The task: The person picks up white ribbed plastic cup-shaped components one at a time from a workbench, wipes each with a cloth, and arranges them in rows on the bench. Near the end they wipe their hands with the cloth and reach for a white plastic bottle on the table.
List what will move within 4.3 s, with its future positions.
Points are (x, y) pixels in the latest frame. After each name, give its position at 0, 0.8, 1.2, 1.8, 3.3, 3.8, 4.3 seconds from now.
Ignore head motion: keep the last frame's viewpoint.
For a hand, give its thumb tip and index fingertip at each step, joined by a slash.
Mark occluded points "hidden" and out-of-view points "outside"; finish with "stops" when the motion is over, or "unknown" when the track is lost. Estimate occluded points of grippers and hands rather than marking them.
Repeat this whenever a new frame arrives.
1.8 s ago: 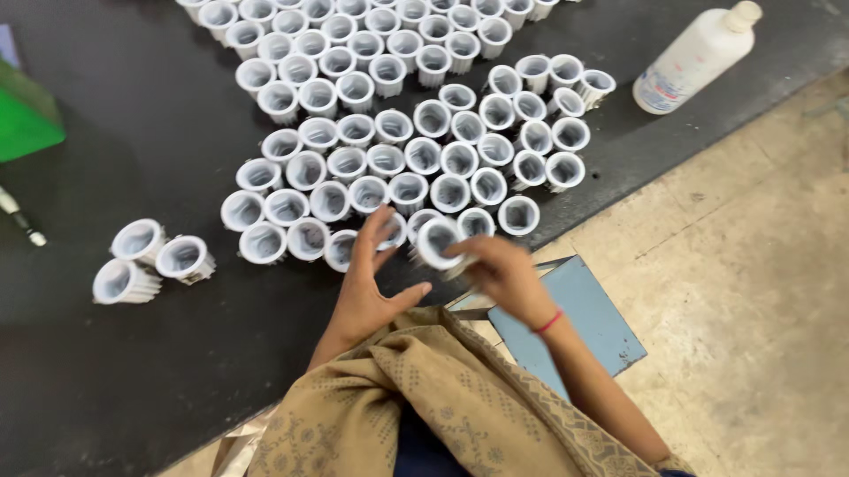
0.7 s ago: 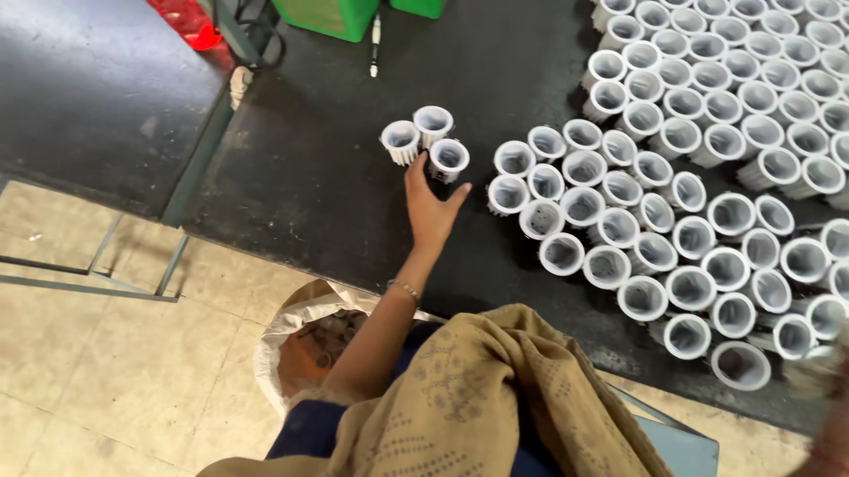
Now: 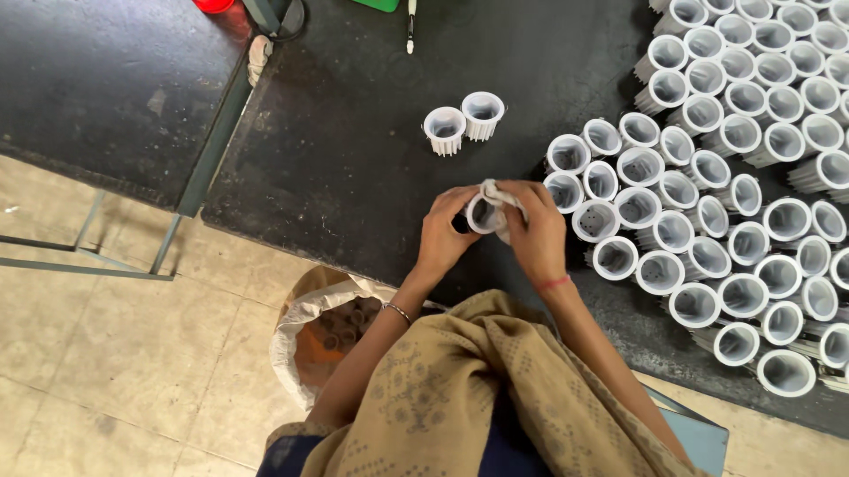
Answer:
white wiping cloth: (501, 201) (507, 217) (509, 269) (559, 270) (529, 281) (512, 263) (497, 266)
white ribbed plastic cup: (484, 213) (484, 208) (490, 213) (521, 236) (521, 236) (513, 230) (520, 229)
white ribbed plastic cup: (444, 129) (444, 129) (444, 129) (444, 129) (522, 223) (456, 224) (479, 227)
left hand: (485, 228)/(478, 190) (484, 227)/(479, 188) (497, 236)/(485, 195) (448, 166)/(415, 128) (514, 244)/(514, 198) (466, 243)/(449, 199) (478, 248)/(470, 202)
right hand: (507, 208)/(500, 188) (518, 225)/(505, 204) (523, 277)/(509, 255) (567, 276)/(565, 257) (556, 300)/(534, 276) (518, 278)/(517, 242) (516, 271)/(491, 235)

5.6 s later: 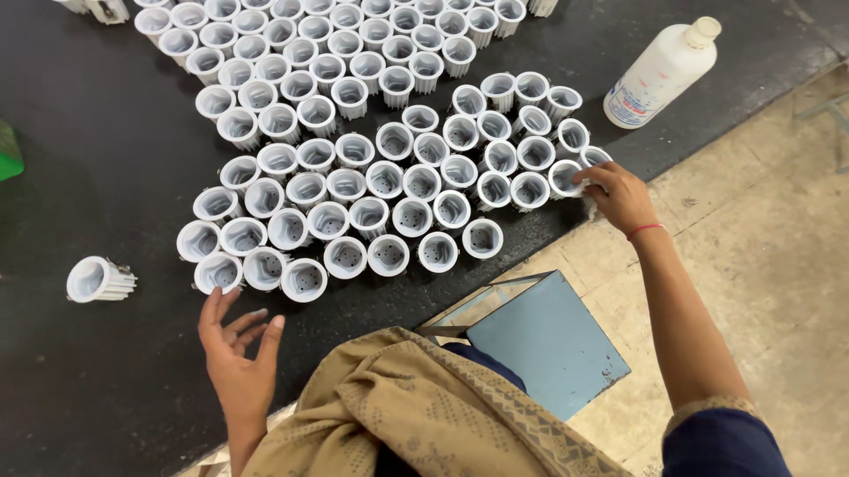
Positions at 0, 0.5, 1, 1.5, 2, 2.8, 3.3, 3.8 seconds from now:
white wiping cloth: (589, 199) (597, 202) (539, 210) (258, 334) (198, 334) (233, 338) (423, 307) (462, 317)
white ribbed plastic cup: (97, 280) (97, 280) (99, 280) (174, 349) (190, 345) (190, 341) (321, 333) (383, 293)
left hand: (279, 323)/(217, 291) (231, 329)/(168, 321) (145, 247)/(74, 276) (225, 346)/(163, 322) (234, 347)/(188, 319) (227, 354)/(185, 321) (339, 357)/(321, 307) (399, 307)/(382, 299)
right hand: (590, 191)/(579, 180) (601, 193)/(604, 159) (514, 197)/(512, 170) (250, 329)/(237, 314) (202, 325)/(170, 319) (244, 339)/(219, 332) (433, 306)/(422, 286) (472, 313)/(469, 294)

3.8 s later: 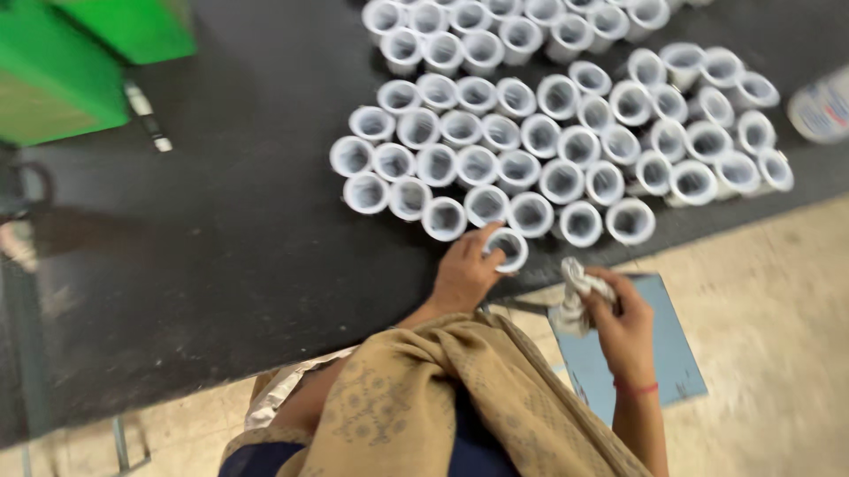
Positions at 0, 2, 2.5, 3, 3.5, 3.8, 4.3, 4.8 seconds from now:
white wiping cloth: (574, 294) hidden (542, 276) (586, 275) (476, 287) (428, 293) (376, 303) (408, 284)
white ribbed plastic cup: hidden outside (289, 246) (280, 241) (281, 249) (348, 275) (373, 273) (386, 264)
white ribbed plastic cup: hidden outside (251, 207) (259, 214) stops
white ribbed plastic cup: hidden outside (294, 201) (300, 189) stops
left hand: (509, 268)/(498, 256) outside (282, 231)/(288, 216) (290, 255)/(218, 246) (310, 254)/(267, 251) (363, 292)/(327, 257) (376, 294)/(360, 253) (393, 284)/(375, 243)

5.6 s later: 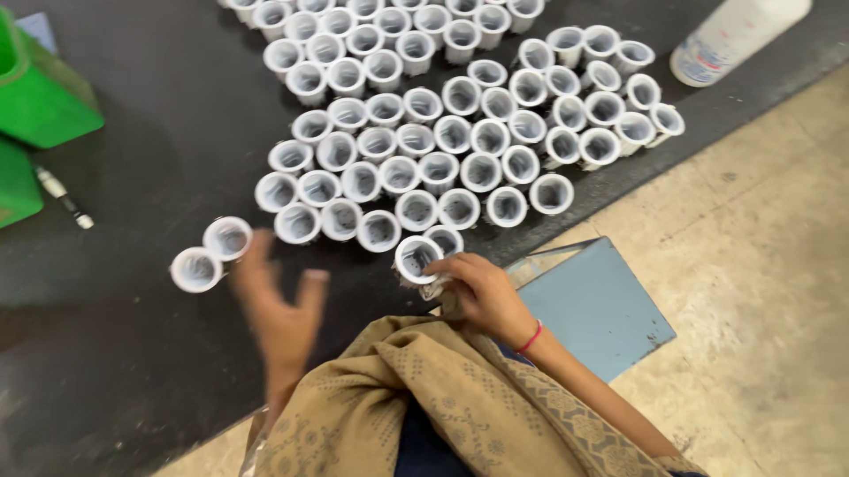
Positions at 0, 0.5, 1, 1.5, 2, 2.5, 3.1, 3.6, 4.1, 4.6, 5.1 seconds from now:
white wiping cloth: (436, 288) (596, 220) (619, 213) (434, 260) (357, 270) (379, 269) (446, 288) (458, 284) (419, 287) (355, 272) (382, 268)
white ribbed plastic cup: (419, 260) (598, 187) (584, 178) stops
white ribbed plastic cup: (196, 269) (185, 264) (193, 264) (341, 274) (360, 287) (361, 283) (401, 268) stops
white ribbed plastic cup: (228, 238) (228, 238) (228, 238) (228, 238) (228, 238) (228, 238) (228, 238) (228, 238) (285, 264) (338, 289) (336, 281)
left hand: (316, 280)/(261, 242) (225, 267)/(190, 257) (225, 268)/(200, 274) (373, 288)/(320, 250) (379, 300)/(348, 254) (377, 305)/(347, 258) (418, 291)/(392, 247) (290, 254)/(227, 243) (309, 275)/(267, 252) (356, 298)/(326, 263) (356, 293)/(323, 257)
right hand: (456, 286)/(432, 269) (605, 213)/(599, 194) (624, 205)/(627, 183) (441, 251)/(425, 236) (385, 276)/(356, 262) (404, 271)/(375, 266) (467, 286)/(439, 276) (473, 278)/(447, 266) (436, 284)/(408, 272) (366, 268)/(346, 250) (405, 270)/(368, 268)

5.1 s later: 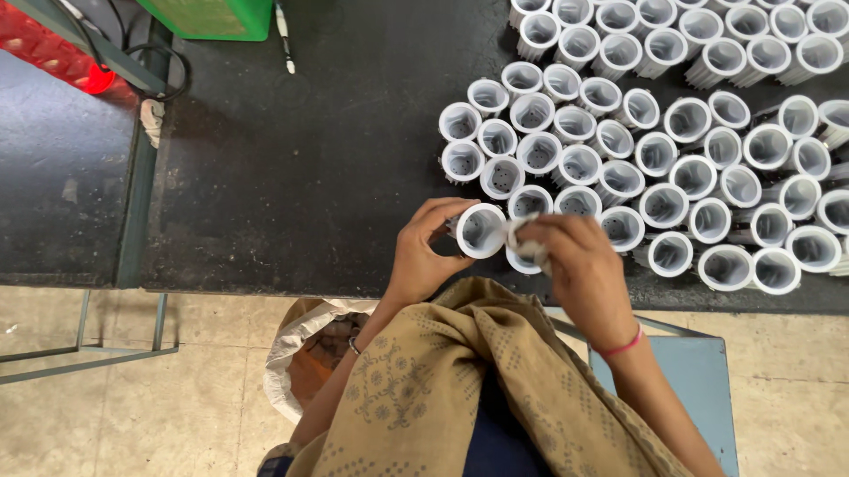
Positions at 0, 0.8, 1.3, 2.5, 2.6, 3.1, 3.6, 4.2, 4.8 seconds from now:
white wiping cloth: (527, 242) (541, 285) (540, 289) (611, 287) (601, 283) (494, 265) (568, 254) (496, 196) (473, 179)
white ribbed plastic cup: (480, 231) (454, 218) (451, 220) (493, 225) stops
left hand: (483, 251)/(477, 202) (468, 245)/(451, 194) (432, 232)/(457, 212) (455, 248)/(436, 197) (468, 248)/(457, 209) (494, 273)/(492, 250) (503, 242)/(517, 216) (407, 184)/(468, 159) (385, 165)/(457, 154)
right hand: (545, 257)/(516, 236) (558, 290)/(538, 263) (555, 294)/(539, 269) (632, 281)/(621, 256) (625, 277)/(615, 254) (524, 277)/(521, 260) (593, 261)/(595, 240) (508, 218)/(494, 179) (488, 205)/(471, 168)

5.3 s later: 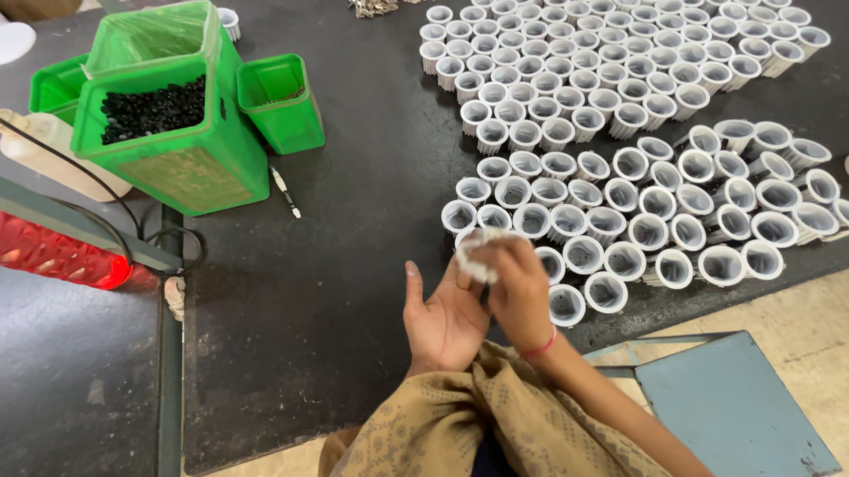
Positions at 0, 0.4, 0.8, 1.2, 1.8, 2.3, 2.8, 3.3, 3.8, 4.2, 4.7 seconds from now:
white wiping cloth: (479, 254) (485, 245) (471, 280) (465, 230) (459, 223) (435, 251) (425, 252) (438, 221) (443, 229) (475, 218) (513, 199)
left hand: (408, 261)/(473, 235) (409, 256)/(473, 230) (383, 246)/(446, 220) (389, 245)/(451, 222) (377, 247)/(441, 221) (352, 238)/(408, 205) (392, 256)/(376, 197) (427, 275)/(400, 197) (467, 290)/(418, 209) (466, 294)/(415, 215) (459, 273)/(442, 221)
right hand: (505, 272)/(477, 244) (507, 264)/(482, 235) (491, 293)/(466, 274) (492, 253)/(463, 222) (479, 244)/(456, 216) (452, 263)/(424, 248) (443, 255)/(421, 233) (450, 238)/(434, 215) (458, 244)/(439, 216) (482, 230)/(471, 208) (519, 208)/(514, 185)

